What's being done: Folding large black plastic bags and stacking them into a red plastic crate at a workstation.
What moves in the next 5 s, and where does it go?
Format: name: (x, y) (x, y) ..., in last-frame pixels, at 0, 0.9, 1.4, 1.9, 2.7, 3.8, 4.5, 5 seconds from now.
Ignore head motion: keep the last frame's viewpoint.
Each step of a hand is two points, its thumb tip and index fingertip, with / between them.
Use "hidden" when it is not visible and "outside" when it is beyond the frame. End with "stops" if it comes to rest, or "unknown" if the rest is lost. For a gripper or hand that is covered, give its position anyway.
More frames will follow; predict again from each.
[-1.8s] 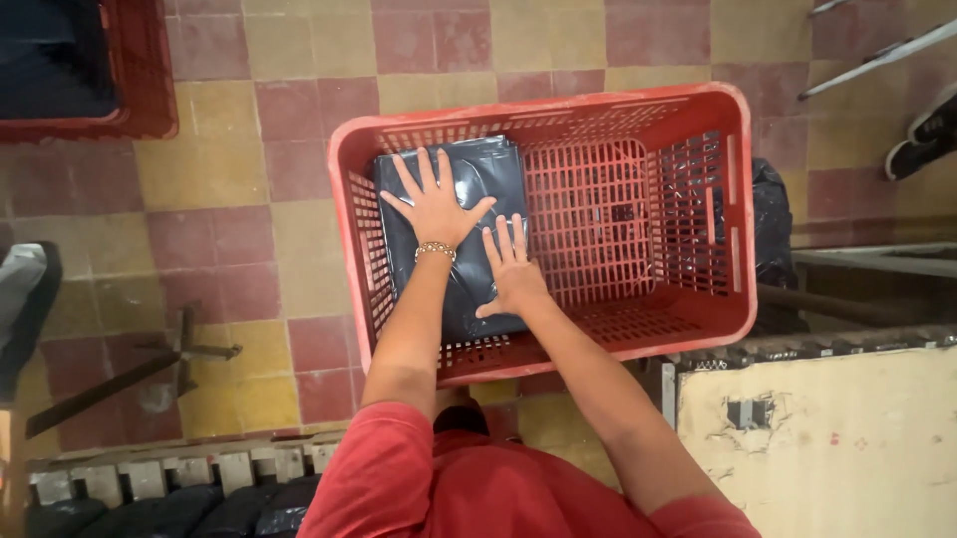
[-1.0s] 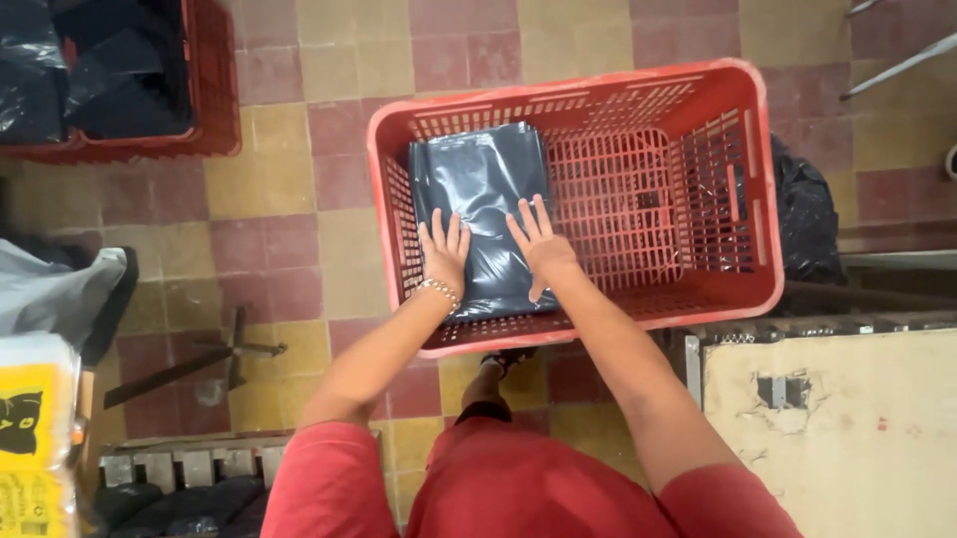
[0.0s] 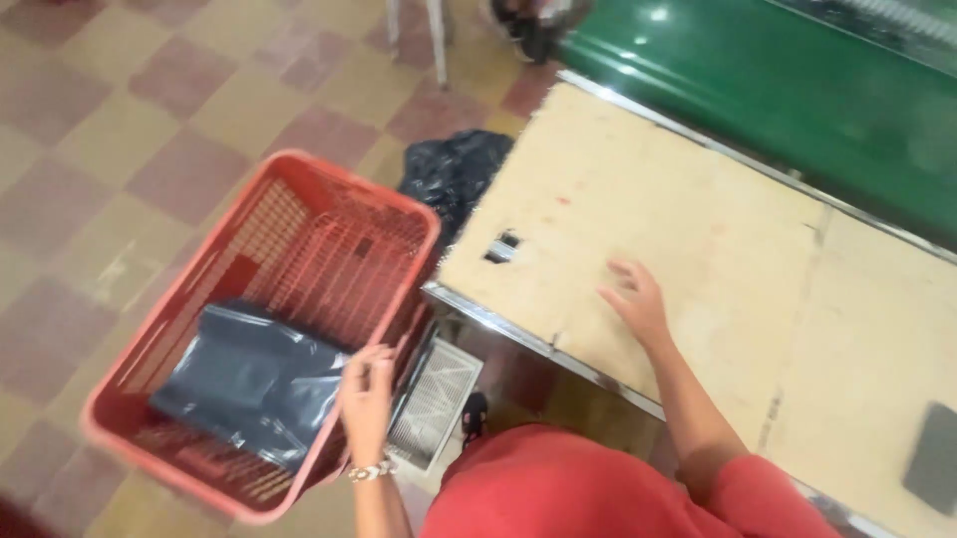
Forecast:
large black plastic bag: hidden (787, 57) (783, 100) (720, 225) (750, 222) (710, 274) (688, 252) (704, 248)
left hand: (383, 362)/(389, 354) (700, 152)/(694, 165) (697, 152)/(696, 159) (518, 365)/(504, 366) (617, 199)/(581, 170) (496, 302)/(482, 310) (745, 269)/(749, 235) (740, 220)/(743, 213)
right hand: (600, 289)/(608, 265) (777, 350)/(778, 342) (808, 363)/(814, 354) (860, 371)/(902, 360) (866, 336)/(863, 343) (821, 475)/(817, 488) (839, 248)/(881, 260) (859, 216)/(871, 218)

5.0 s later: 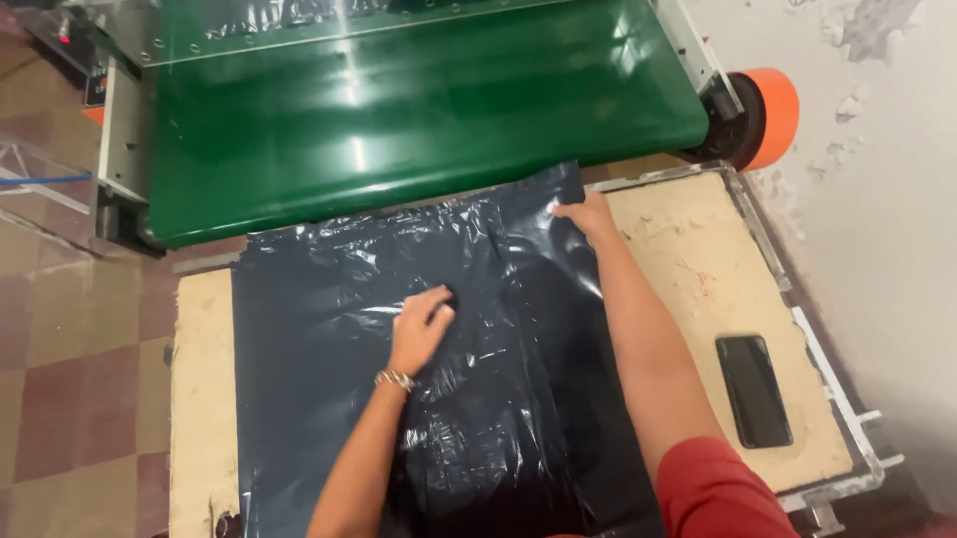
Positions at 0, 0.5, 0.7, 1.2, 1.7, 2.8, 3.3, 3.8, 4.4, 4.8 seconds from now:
large black plastic bag: (434, 366) (459, 435) (466, 435) (467, 437) (475, 441) (466, 391) (472, 354) (466, 355) (473, 406) (478, 407)
left hand: (447, 308)/(448, 294) (217, 348)/(280, 339) (226, 358)/(242, 359) (383, 345)/(365, 310) (275, 364)/(269, 346) (248, 361)/(257, 350) (299, 288)/(283, 275) (289, 283)/(284, 255) (224, 418)/(236, 412) outside
right hand: (549, 214)/(563, 202) (621, 331)/(613, 325) (629, 329)/(613, 323) (482, 340)/(485, 297) (576, 291)/(581, 281) (603, 284)/(599, 282) (552, 221)/(550, 200) (547, 222)/(544, 205) (641, 315)/(632, 310) (643, 441)/(640, 437)

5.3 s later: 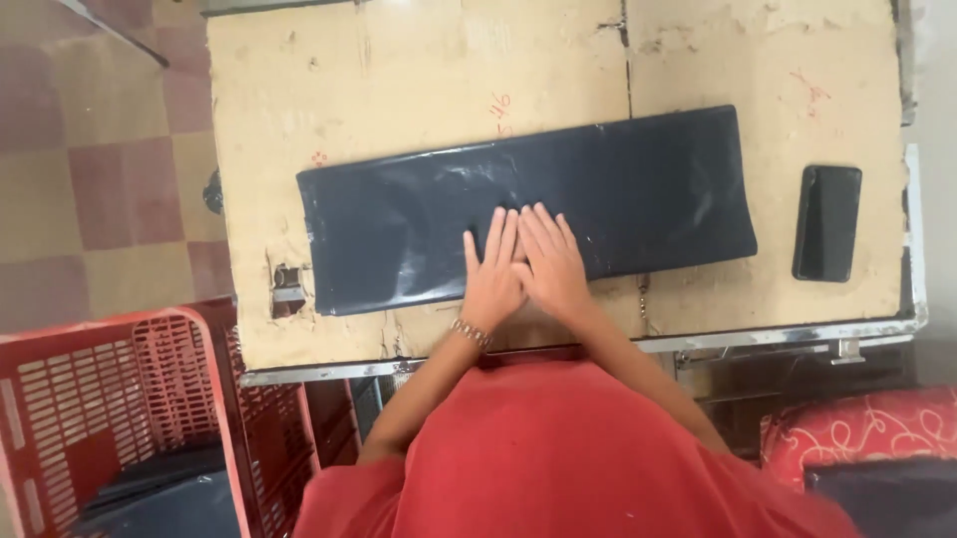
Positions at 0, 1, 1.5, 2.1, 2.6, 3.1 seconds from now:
large black plastic bag: (526, 206) (526, 206) (521, 216) (526, 255) (593, 199) (575, 235)
left hand: (523, 271)/(521, 228) (394, 202)/(348, 162) (430, 308)/(428, 308) (464, 187)/(484, 241) (478, 204)/(473, 216) (468, 267)/(459, 276)
right hand: (517, 268)/(519, 224) (659, 149)/(707, 108) (462, 316)/(456, 258) (501, 340)/(488, 328) (580, 283)/(582, 277) (579, 348)/(596, 335)

